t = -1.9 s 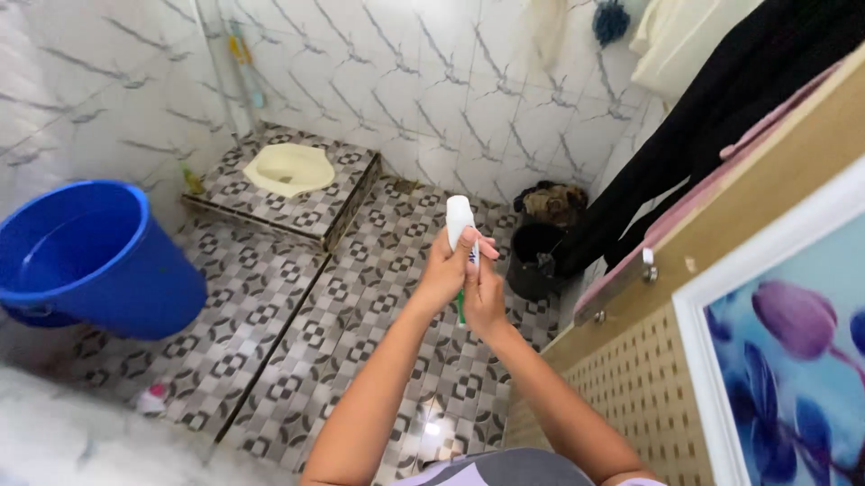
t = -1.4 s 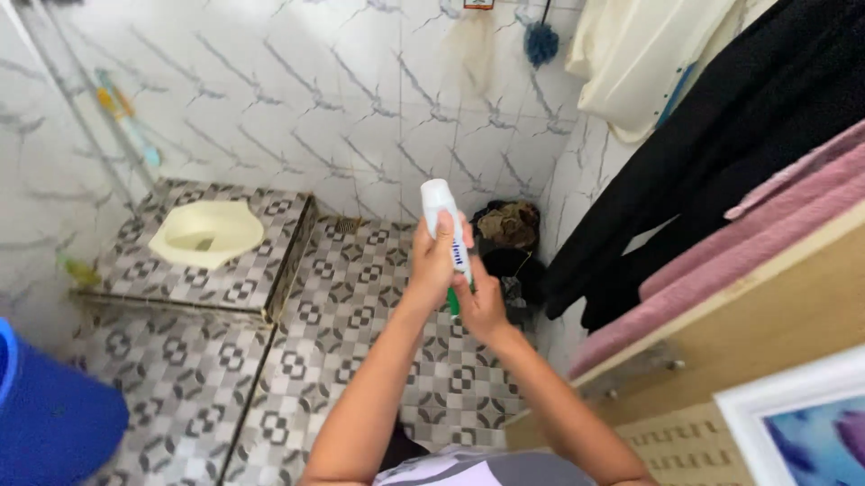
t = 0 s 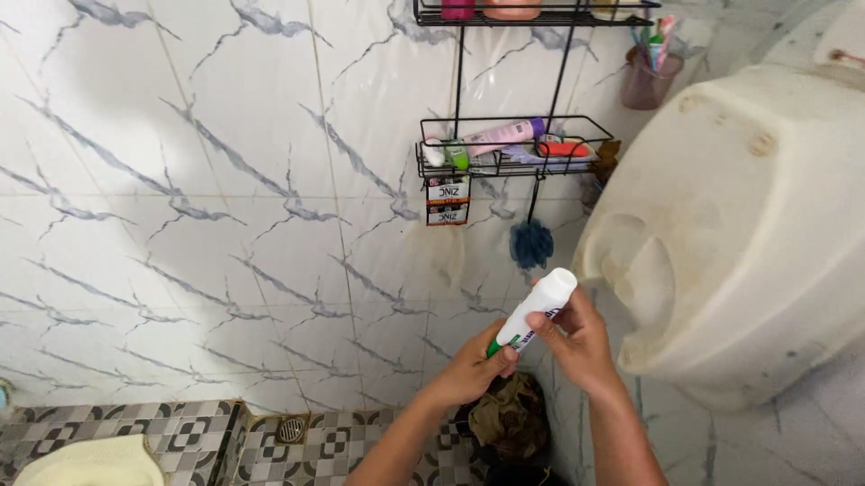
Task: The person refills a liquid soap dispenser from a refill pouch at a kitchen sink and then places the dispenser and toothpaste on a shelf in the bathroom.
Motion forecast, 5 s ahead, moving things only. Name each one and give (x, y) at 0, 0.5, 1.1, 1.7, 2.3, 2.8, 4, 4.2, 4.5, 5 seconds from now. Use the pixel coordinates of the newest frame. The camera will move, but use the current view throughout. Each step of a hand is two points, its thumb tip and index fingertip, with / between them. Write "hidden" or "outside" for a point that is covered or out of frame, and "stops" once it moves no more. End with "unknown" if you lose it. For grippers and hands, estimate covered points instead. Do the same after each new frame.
white and green toothpaste tube: (530, 315) (529, 204) (554, 127) (523, 160) (522, 161) (535, 154) hidden hidden hidden hidden
left hand: (514, 348)/(526, 328) (503, 264)/(508, 244) (483, 175)/(487, 165) (475, 172)/(485, 165) (474, 174)/(485, 149) (503, 185)/(519, 149) outside unknown
right hand: (533, 317)/(538, 286) (549, 196)/(576, 182) (593, 105)/(598, 110) (550, 142)/(560, 144) (565, 138)/(583, 128) (580, 132)/(584, 115) outside unknown

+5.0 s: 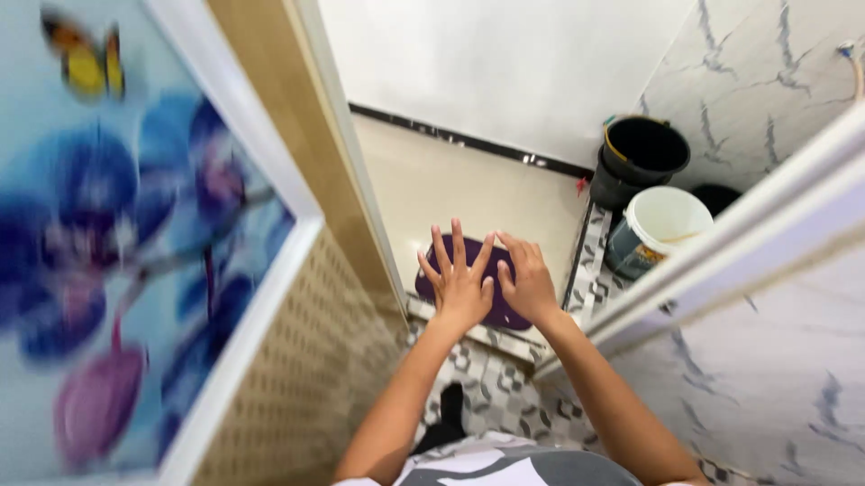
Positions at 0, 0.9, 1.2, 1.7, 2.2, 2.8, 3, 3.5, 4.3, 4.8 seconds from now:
left hand: (490, 281)/(493, 236) (470, 154)/(454, 114) (476, 114)/(449, 80) (424, 7)/outside (326, 35)/(285, 16) (166, 47)/(115, 38) (115, 53)/(62, 49) outside outside outside
right hand: (503, 266)/(500, 234) (467, 148)/(471, 124) (473, 107)/(471, 86) outside outside (153, 12)/(136, 15) (102, 17)/(84, 25) outside outside outside

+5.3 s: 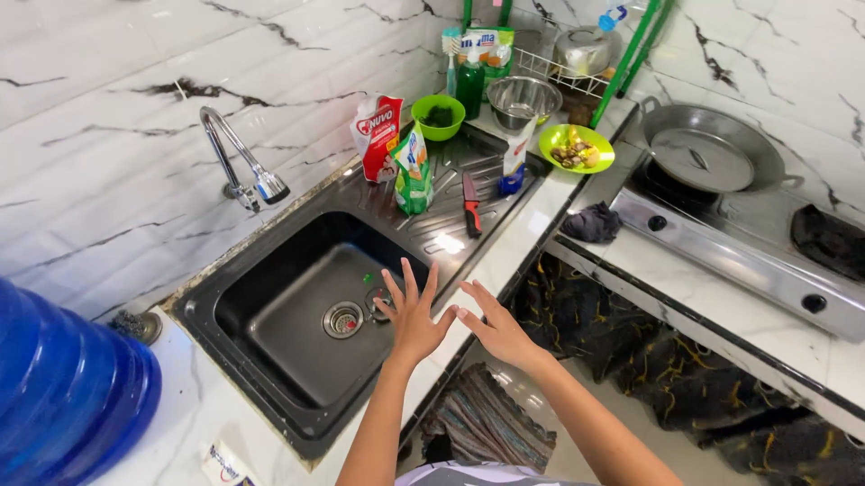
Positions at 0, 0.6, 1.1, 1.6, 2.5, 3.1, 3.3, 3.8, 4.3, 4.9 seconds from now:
chrome faucet handle: (249, 200) (249, 200) (330, 113) (332, 134) (332, 134) (343, 117) (333, 116) stops
left hand: (457, 310)/(435, 265) (437, 166)/(400, 136) (429, 134)/(387, 125) (350, 136)/(353, 134) (352, 129)/(364, 129) (378, 154)/(374, 154) (410, 203)/(389, 195) (408, 192)/(397, 183) (411, 189)/(393, 170) (419, 208)/(404, 208)
right hand: (460, 313)/(463, 283) (429, 148)/(415, 139) (350, 110)/(335, 76) (366, 127)/(351, 129) (348, 119)/(349, 121) (367, 115)/(357, 114) (421, 183)/(415, 188) (416, 183)/(403, 184) (415, 180)/(391, 174) (424, 192)/(411, 185)

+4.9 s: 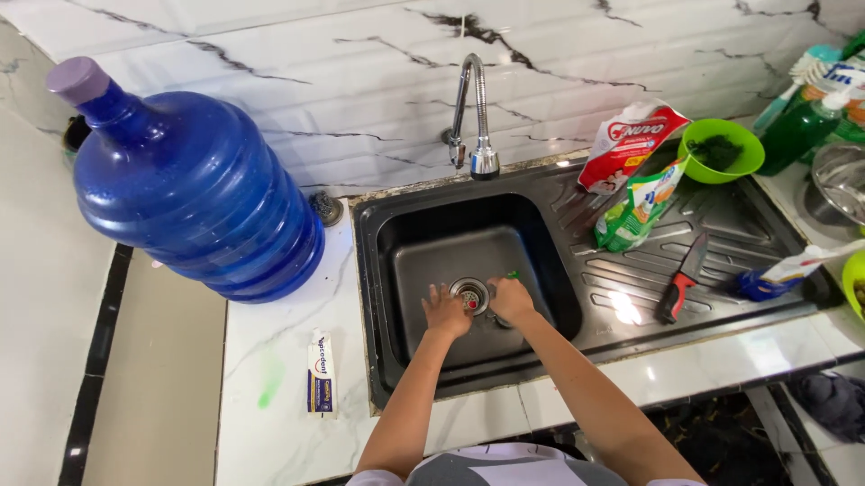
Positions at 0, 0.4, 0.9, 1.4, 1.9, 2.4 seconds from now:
left hand: (470, 315)/(460, 299) (475, 349)/(468, 328) (515, 387)/(503, 355) (507, 397)/(496, 366) (462, 426)/(447, 396) (456, 433)/(441, 401)
right hand: (490, 302)/(484, 283) (516, 325)/(515, 314) (542, 361)/(534, 334) (536, 371)/(527, 345) (494, 399)/(487, 370) (487, 408)/(480, 381)

